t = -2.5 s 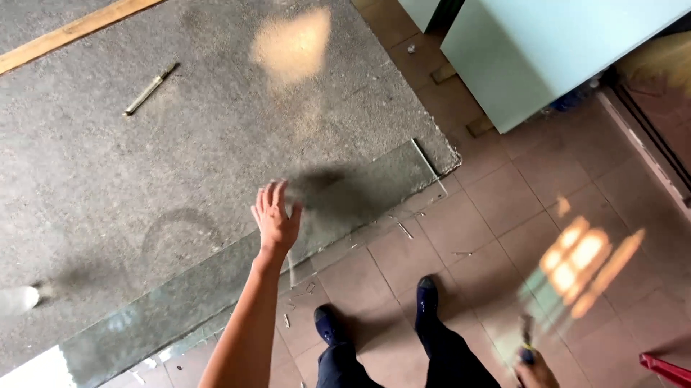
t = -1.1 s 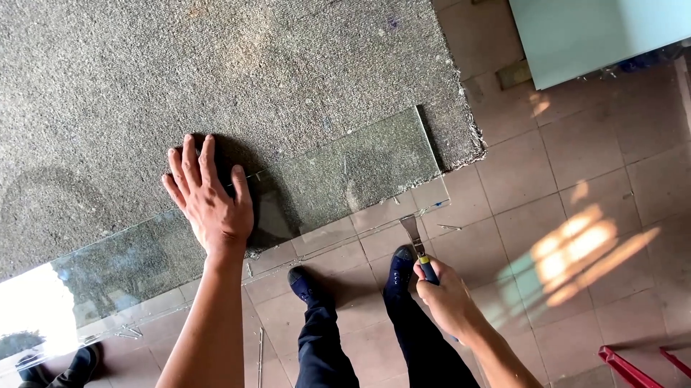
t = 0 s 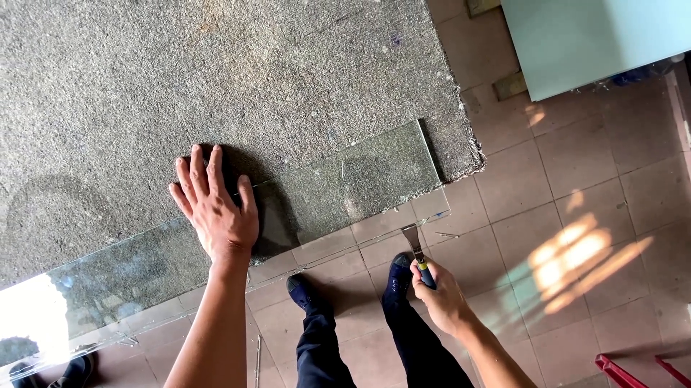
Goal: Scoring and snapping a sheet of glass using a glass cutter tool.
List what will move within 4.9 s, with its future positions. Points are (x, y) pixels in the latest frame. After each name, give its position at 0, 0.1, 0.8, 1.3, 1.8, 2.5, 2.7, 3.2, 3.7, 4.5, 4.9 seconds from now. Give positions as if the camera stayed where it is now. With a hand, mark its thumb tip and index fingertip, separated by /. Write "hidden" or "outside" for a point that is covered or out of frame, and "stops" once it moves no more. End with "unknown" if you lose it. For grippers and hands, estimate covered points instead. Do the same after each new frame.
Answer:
glass pliers with blue and yellow handles: (421, 263) (421, 263) (418, 263) (436, 260) (442, 255) (440, 255) (438, 253) (436, 252) (440, 251) (441, 238) (408, 281)
right hand: (417, 273)/(414, 281) (416, 275)/(416, 282) (414, 276)/(412, 282) (426, 288)/(423, 275) (435, 281)/(435, 273) (435, 278)/(435, 272) (434, 277)/(434, 271) (430, 274)/(431, 267) (430, 275)/(431, 266) (439, 248)/(437, 236) (403, 298)/(394, 274)

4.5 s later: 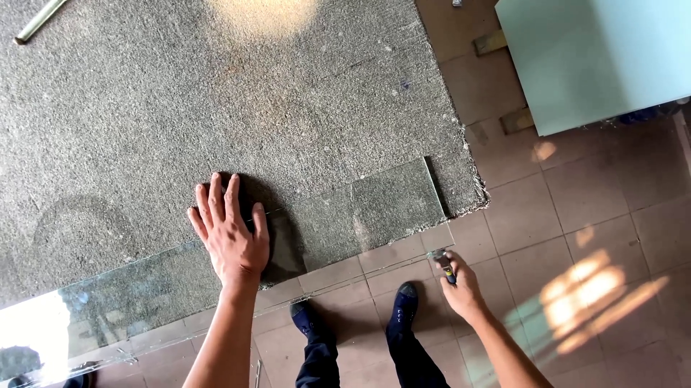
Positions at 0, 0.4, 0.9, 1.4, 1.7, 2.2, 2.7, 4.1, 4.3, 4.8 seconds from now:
glass pliers with blue and yellow handles: (446, 268) (412, 311) (359, 318) (364, 316) (363, 316) (363, 316) (363, 317) (374, 308) (374, 308) (368, 299)
right hand: (444, 278)/(443, 266) (406, 328)/(398, 303) (361, 348)/(349, 324) (363, 343)/(363, 336) (363, 341)/(359, 331) (364, 337)/(361, 332) (360, 345)/(353, 319) (372, 328)/(371, 325) (372, 326)/(370, 323) (365, 309)/(365, 309)

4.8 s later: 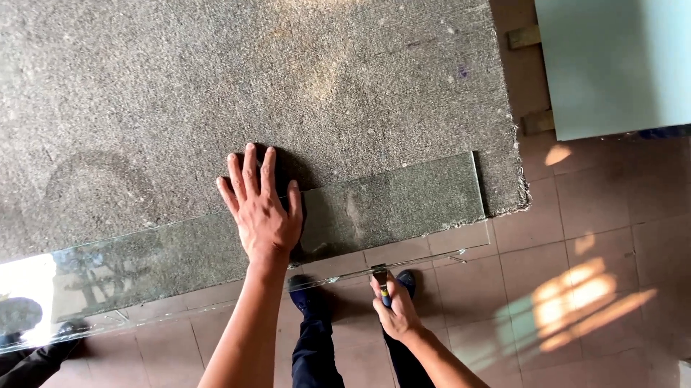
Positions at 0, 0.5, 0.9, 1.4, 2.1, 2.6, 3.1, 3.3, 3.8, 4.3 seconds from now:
glass pliers with blue and yellow handles: (383, 288) (381, 264) (382, 298) (392, 307) (398, 319) (327, 337) (285, 323) (289, 325) stops
left hand: (293, 183)/(270, 149) (295, 184)/(272, 148) (294, 182)/(271, 148) (295, 182)/(271, 147) (308, 182)/(276, 145) (235, 215)/(232, 173) (225, 221)/(224, 177) stops
right hand: (378, 298)/(379, 298) (380, 257)/(376, 254) (386, 301)/(376, 288) (398, 317)/(391, 296) (388, 325)/(385, 329) (319, 365)/(315, 357) (281, 351)/(277, 326) (282, 345)/(279, 340) (283, 365)/(283, 361) (281, 366)/(282, 362)

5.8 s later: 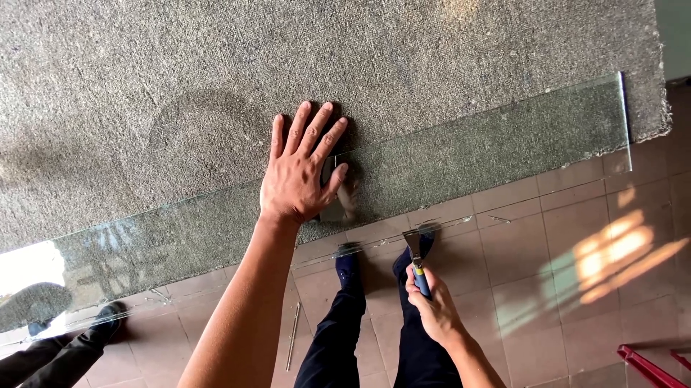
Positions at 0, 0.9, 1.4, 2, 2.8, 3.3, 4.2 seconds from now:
glass pliers with blue and yellow handles: (418, 268) (433, 265) (433, 264) (429, 264) (422, 250) (418, 237) (441, 271)
right hand: (413, 293)/(410, 290) (428, 285)/(422, 281) (427, 283)/(422, 281) (425, 282)/(424, 282) (415, 254)/(412, 247) (413, 239)/(409, 236) (434, 280)/(427, 271)

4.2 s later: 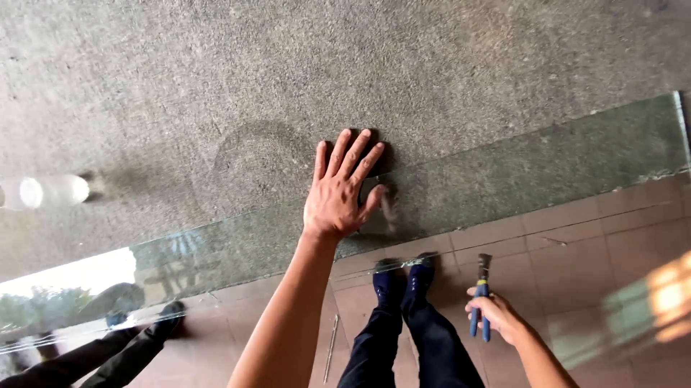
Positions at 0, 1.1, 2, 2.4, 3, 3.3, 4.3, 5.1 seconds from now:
glass pliers with blue and yellow handles: (482, 294) (364, 302) (357, 309) (359, 309) (375, 306) (383, 302) (385, 296) (401, 298)
left hand: (384, 186)/(380, 143) (324, 198)/(321, 158) stops
right hand: (474, 303)/(467, 294) (363, 333)/(362, 300) (356, 343)/(353, 335) (355, 343)/(352, 330) (366, 342)/(361, 319) (374, 325)/(373, 317) (381, 313)/(375, 310) (388, 329)/(384, 306)

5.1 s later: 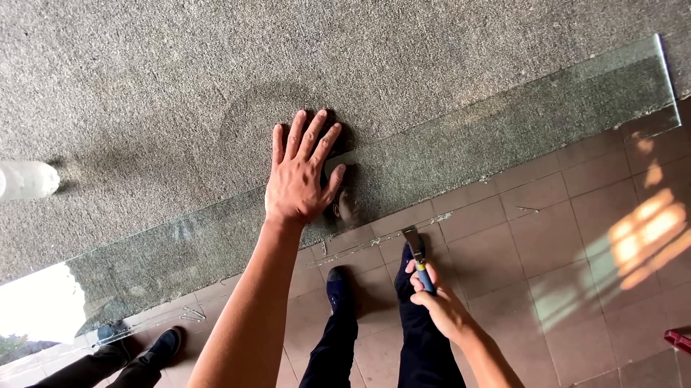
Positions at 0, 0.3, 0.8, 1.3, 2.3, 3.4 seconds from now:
glass pliers with blue and yellow handles: (421, 265) (424, 262) (420, 260) (398, 274) (372, 280) (361, 290)
right hand: (414, 297)/(405, 276) (421, 283)/(415, 280) (419, 281)/(410, 272) (395, 310)/(385, 285) (373, 301)/(366, 285) (362, 319)/(359, 310)

